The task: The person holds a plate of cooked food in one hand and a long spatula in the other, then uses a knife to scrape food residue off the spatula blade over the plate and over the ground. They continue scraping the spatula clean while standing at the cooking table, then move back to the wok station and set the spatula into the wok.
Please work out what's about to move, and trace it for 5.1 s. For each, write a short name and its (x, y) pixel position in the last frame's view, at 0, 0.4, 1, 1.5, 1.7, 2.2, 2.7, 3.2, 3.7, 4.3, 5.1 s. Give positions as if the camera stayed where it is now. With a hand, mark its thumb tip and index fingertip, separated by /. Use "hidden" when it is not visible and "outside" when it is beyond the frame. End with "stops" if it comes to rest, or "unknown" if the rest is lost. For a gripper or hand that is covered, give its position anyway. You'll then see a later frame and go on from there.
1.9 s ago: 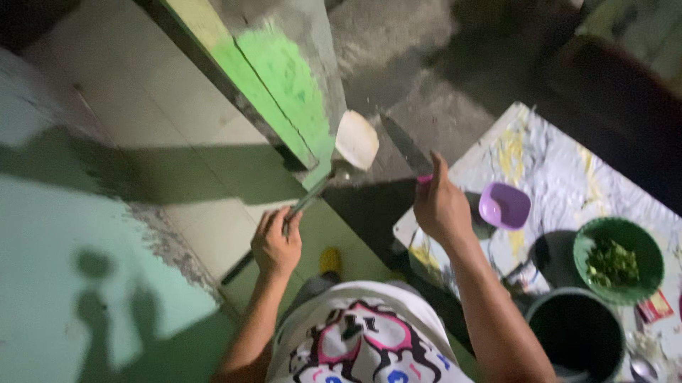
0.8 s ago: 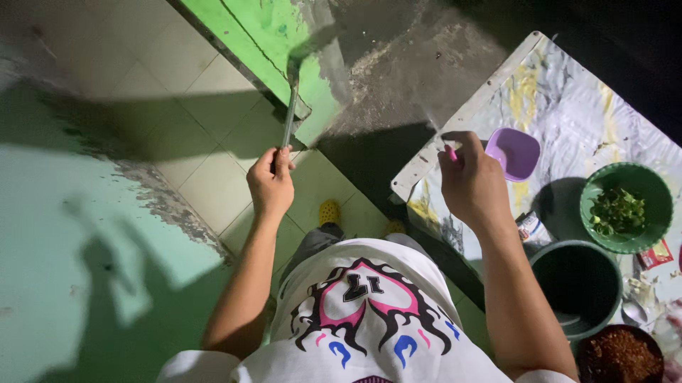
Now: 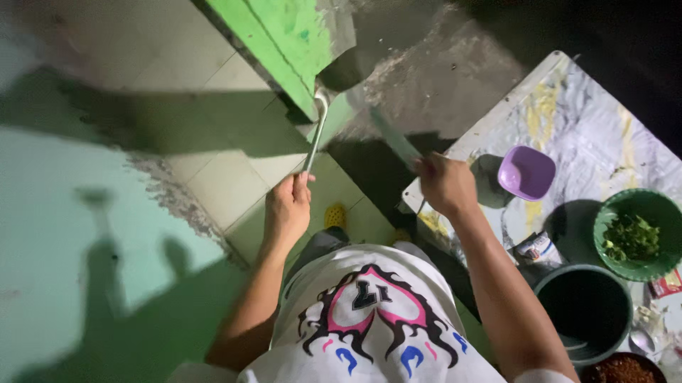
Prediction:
long metal spatula with black handle: (314, 147) (341, 167) (330, 187) (330, 187) (347, 191) (351, 196) (353, 200) (356, 208) (388, 277) (479, 348) outside
knife with pink handle: (400, 144) (377, 134) (398, 99) (393, 162) (448, 144) (455, 130) (457, 153) (451, 256) (466, 359) outside outside
left hand: (305, 177)/(312, 184) (330, 196)/(344, 194) (321, 214)/(331, 217) (319, 211)/(334, 211) (331, 217)/(345, 217) (337, 222)/(353, 222) (339, 226)/(354, 225) (333, 237)/(329, 225) (366, 282)/(358, 274) (450, 348)/(441, 340) outside/(492, 380)
right hand: (415, 158)/(423, 166) (395, 162)/(390, 142) (423, 143)/(419, 121) (410, 189)/(409, 177) (438, 158)/(438, 160) (439, 162)/(438, 165) (450, 182)/(449, 189) (441, 287)/(450, 302) outside outside outside

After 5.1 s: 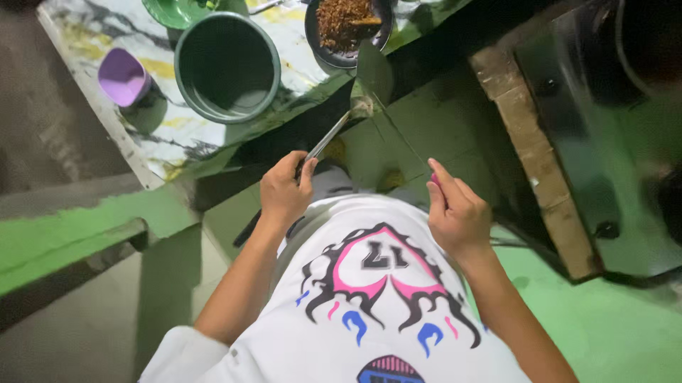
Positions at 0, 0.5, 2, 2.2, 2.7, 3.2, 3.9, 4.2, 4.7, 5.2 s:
long metal spatula with black handle: (327, 138) (336, 122) (332, 87) (350, 72) (344, 100) (302, 158) (299, 72) (324, 27) outside (668, 102)
knife with pink handle: (410, 147) (416, 144) (517, 122) (538, 96) (497, 117) outside outside stops
left hand: (312, 158)/(307, 158) (314, 138)/(310, 134) (310, 107)/(306, 109) (334, 94)/(332, 104) (343, 128)/(337, 136) (308, 185)/(303, 189) (300, 111)/(292, 101) (323, 70)/(327, 67) outside (416, 115)/(405, 122)
right hand: (431, 182)/(431, 158) (435, 186)/(443, 171) (504, 165)/(510, 163) (520, 151)/(538, 133) (495, 134)/(493, 146) outside/(423, 19) outside (417, 50)/(406, 48) (461, 69)/(466, 59) (609, 174)/(608, 174)

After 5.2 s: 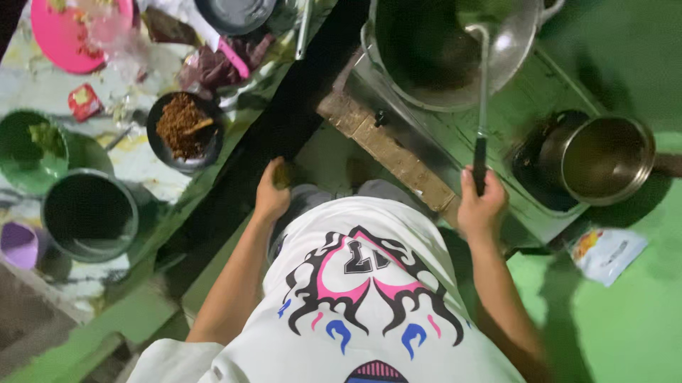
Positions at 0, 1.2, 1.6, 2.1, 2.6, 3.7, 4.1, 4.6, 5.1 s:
long metal spatula with black handle: (484, 96) (461, 39) (471, 133) (451, 161) (483, 154) (467, 158) (457, 159) stops
left hand: (298, 170)/(296, 175) (223, 158)/(209, 155) (258, 94)/(267, 101) (387, 131)/(379, 127) (392, 123)/(381, 134) (389, 129)/(372, 134) (390, 128)/(387, 133) (396, 122)/(388, 132) (393, 125)/(388, 124)
right hand: (466, 172)/(468, 170) (455, 107)/(456, 119) (430, 197)/(429, 203) (423, 231)/(427, 232) (461, 234)/(467, 237) stops

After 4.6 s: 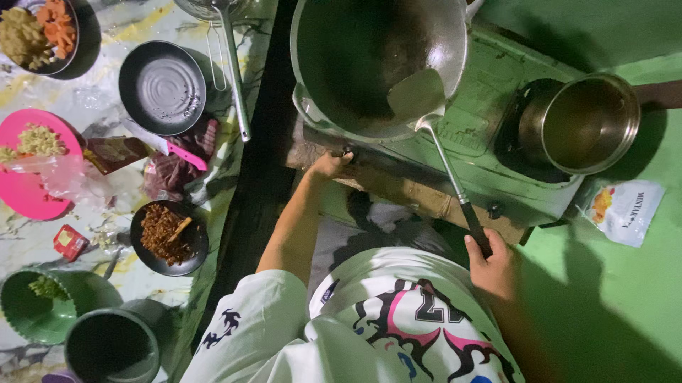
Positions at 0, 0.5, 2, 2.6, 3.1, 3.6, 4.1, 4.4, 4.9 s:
long metal spatula with black handle: (447, 166) (443, 166) (531, 61) (493, 81) (425, 101) (424, 99) (416, 114) stops
left hand: (368, 145)/(364, 156) (366, 149)/(361, 148) (286, 59)/(279, 40) (279, 46)/(271, 37) (299, 169)/(290, 146) (274, 198)/(277, 196) (313, 237)/(299, 207) (257, 182)/(283, 168) (310, 225)/(303, 193)
right hand: (465, 238)/(474, 235) (469, 237)/(477, 233) (490, 120)/(502, 128) (479, 115)/(477, 114) (452, 159)/(458, 136) (450, 149)/(462, 120) (295, 184)/(252, 170) (209, 274)/(201, 212) (298, 193)/(274, 158)

